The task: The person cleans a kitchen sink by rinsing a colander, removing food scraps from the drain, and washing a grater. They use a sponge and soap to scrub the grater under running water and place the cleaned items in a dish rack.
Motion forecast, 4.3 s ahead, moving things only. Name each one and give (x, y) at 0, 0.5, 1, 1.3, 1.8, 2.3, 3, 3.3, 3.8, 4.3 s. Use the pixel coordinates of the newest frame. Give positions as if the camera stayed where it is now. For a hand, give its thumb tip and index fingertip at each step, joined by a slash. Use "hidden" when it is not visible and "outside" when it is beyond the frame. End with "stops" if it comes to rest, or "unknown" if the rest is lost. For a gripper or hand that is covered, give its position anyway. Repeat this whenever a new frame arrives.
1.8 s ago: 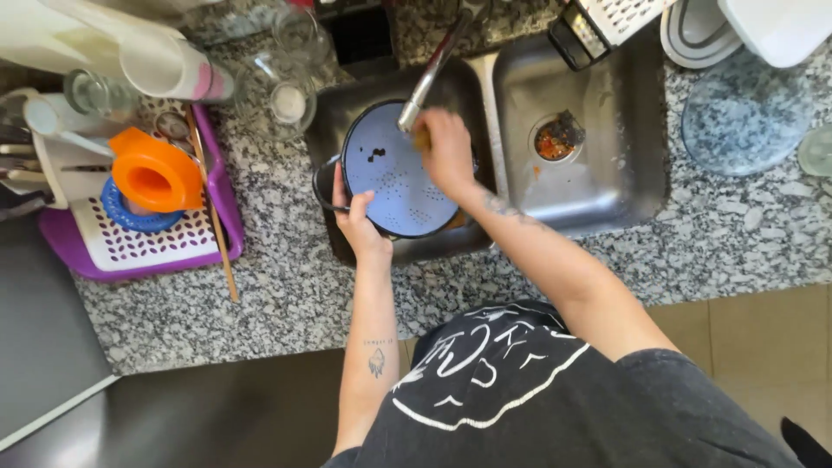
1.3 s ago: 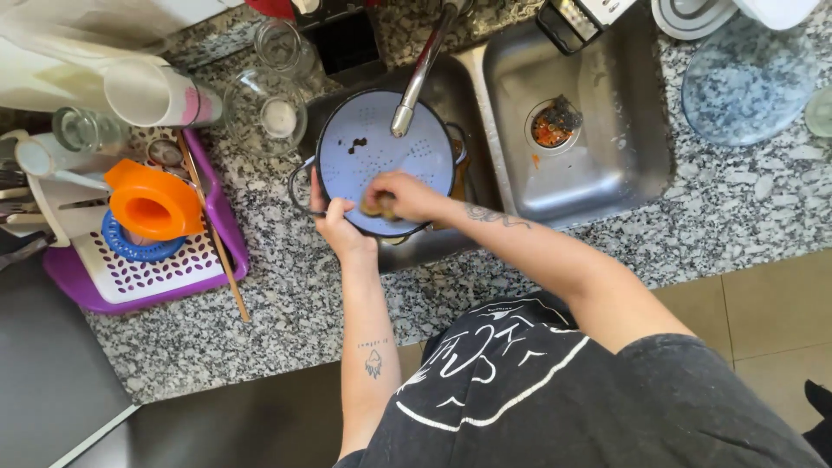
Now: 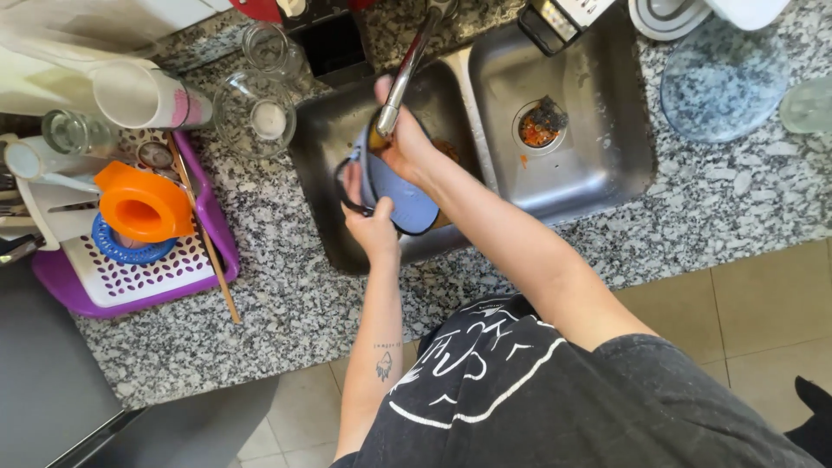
light blue colander: (394, 179) (406, 154) (375, 175) (367, 178) (376, 172) (378, 171) (369, 184) (372, 188) (378, 189) (363, 184)
yellow sponge: (378, 138) (384, 145) (391, 153) (395, 158) (352, 180) (375, 195) (394, 154) (377, 170) hidden hidden
left hand: (390, 203)/(356, 165) (383, 228)/(377, 212) (312, 203)/(339, 203) (314, 193)/(335, 193) (330, 177)/(348, 173) (322, 187)/(341, 181) (317, 202)/(337, 199) (321, 200)/(338, 199) (321, 203)/(335, 194) (312, 204)/(319, 197)
right hand: (378, 90)/(366, 108) (444, 101)/(436, 116) (432, 132)/(429, 136) (407, 170)/(393, 167) (353, 195)/(348, 189) (373, 213)/(364, 209) (394, 164)/(393, 159) (377, 186)/(379, 182) (380, 116)/(377, 128) (409, 113)/(417, 118)

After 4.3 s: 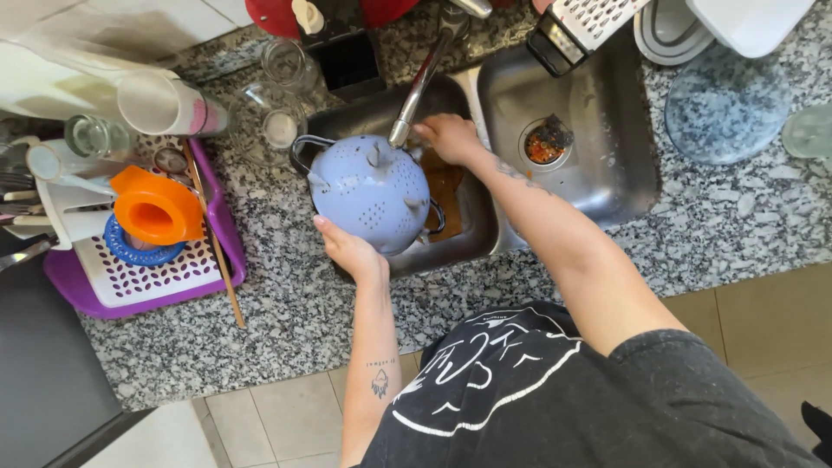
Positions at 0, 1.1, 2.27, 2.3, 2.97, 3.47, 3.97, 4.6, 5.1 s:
light blue colander: (370, 194) (391, 207) (390, 185) (388, 187) (420, 188) (405, 202) (380, 243) (446, 229) (522, 204)
chrome faucet lever: (473, 7) (473, 7) (473, 7) (473, 7) outside outside stops
left hand: (320, 212)/(327, 205) (339, 199)/(355, 209) (434, 247)/(441, 221) (433, 243)/(440, 224) (444, 253)/(439, 237) (420, 248)/(419, 221) (299, 275)/(319, 243) (448, 302)/(402, 253) (510, 299)/(505, 290)
right hand: (416, 126)/(424, 131) (391, 144)/(398, 132) (455, 188)/(441, 147) (451, 191)/(439, 149) (465, 58)/outside (473, 175)/(462, 159) (462, 241)/(454, 201) (541, 226)/(523, 191) (601, 184)/(595, 161)

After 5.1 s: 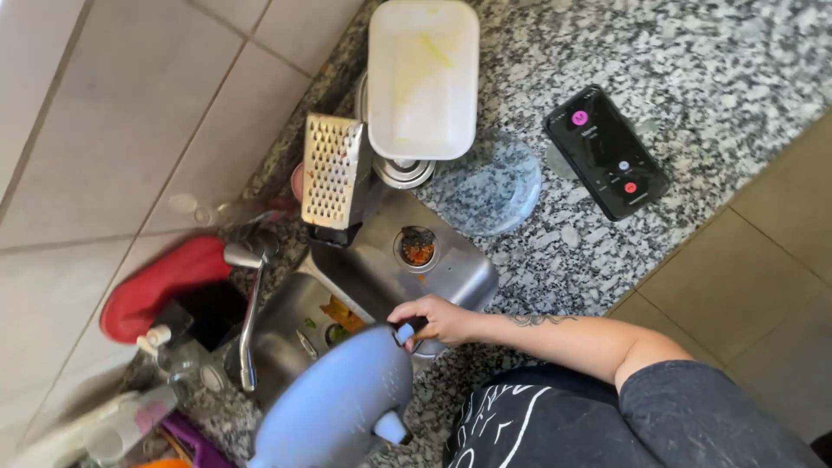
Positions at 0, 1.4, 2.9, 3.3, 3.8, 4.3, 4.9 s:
light blue colander: (338, 407) (341, 357) outside stops
left hand: (415, 449)/(403, 446) outside outside outside outside (331, 465)/(321, 458) (372, 351)/(363, 351)
right hand: (396, 347)/(386, 327) (400, 370)/(389, 367) outside outside (339, 458)/(344, 449) (412, 387)/(402, 387) (540, 292)/(531, 288)

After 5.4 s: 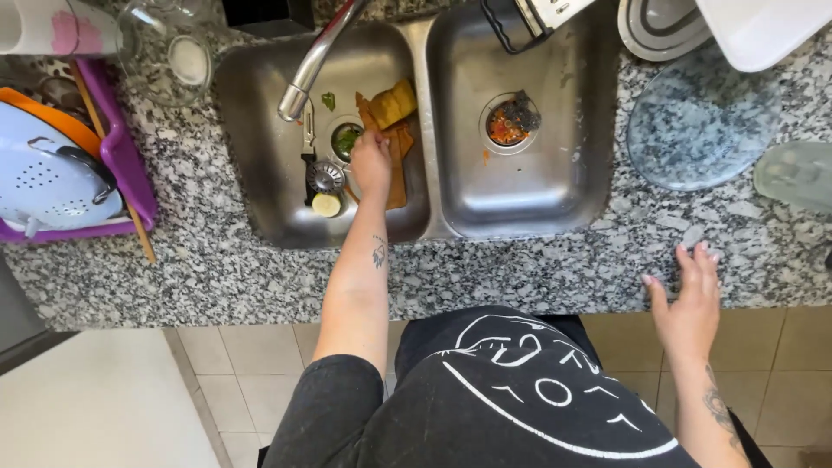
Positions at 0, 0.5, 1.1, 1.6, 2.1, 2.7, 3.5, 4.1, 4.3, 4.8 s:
orange cloth: (393, 159) (405, 194) stops
orange peel strip: (351, 194) (351, 194) (351, 194) (351, 194) (343, 185) (367, 161) (367, 172) stops
left hand: (383, 141)/(381, 142) (384, 175)/(384, 175) (313, 184)/(324, 181) (342, 182)/(328, 181) (344, 195)/(327, 191) (369, 176)/(355, 175) (325, 150)/(321, 133) (352, 151)/(342, 134) (362, 140)/(348, 133) (357, 147)/(356, 136)

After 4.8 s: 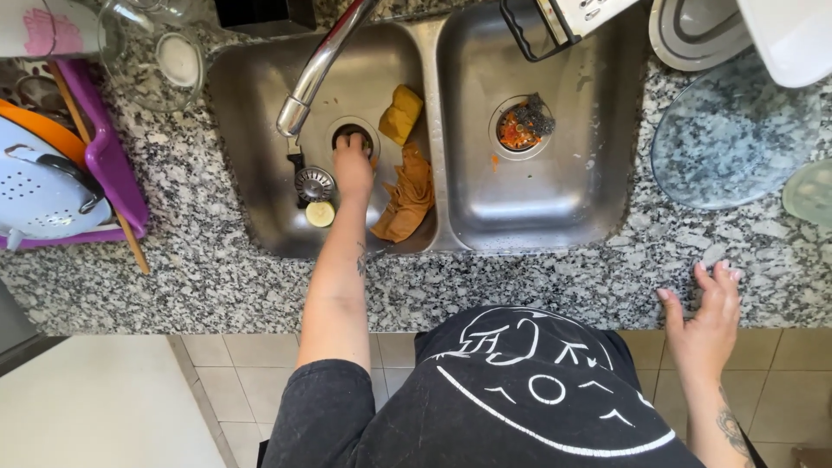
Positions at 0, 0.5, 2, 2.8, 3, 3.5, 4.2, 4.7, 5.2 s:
orange cloth: (406, 199) (406, 199) (406, 199) (412, 210) (408, 201) (399, 201) (312, 94) stops
bunch of green herb scraps: (351, 142) (356, 151) (380, 192) (369, 213) (369, 213) (369, 213) (379, 185) (420, 176) (466, 166)
left hand: (360, 150)/(359, 138) (365, 158)/(367, 155) (372, 185)/(371, 173) (429, 214)/(418, 198) (418, 195)/(403, 176) (412, 186)/(408, 193) (375, 213)/(373, 166) (419, 163)/(421, 169) (418, 152)/(419, 158)

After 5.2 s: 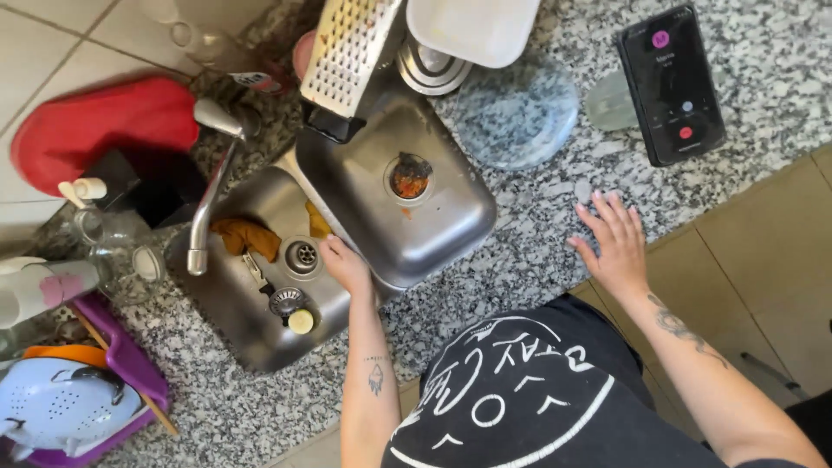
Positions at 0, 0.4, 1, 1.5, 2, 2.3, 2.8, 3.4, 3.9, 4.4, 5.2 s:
bunch of green herb scraps: (381, 227) (404, 205) (422, 198) (422, 198) (422, 198) (422, 198) (422, 198) (422, 198) (422, 198) (403, 188) (412, 181)
dark sink stopper: (413, 166) (413, 166) (413, 166) (413, 166) (413, 166) (413, 166) (411, 173) (349, 220) (300, 257) stops
left hand: (328, 236)/(337, 240) (415, 198)/(402, 194) (335, 282)/(333, 279) (357, 245)/(364, 250) (365, 262)/(355, 263) (417, 226)/(405, 211) (402, 176)/(401, 164) (388, 236)/(392, 241) (409, 234)/(417, 228) (438, 205)/(449, 201) (413, 198)/(417, 198)

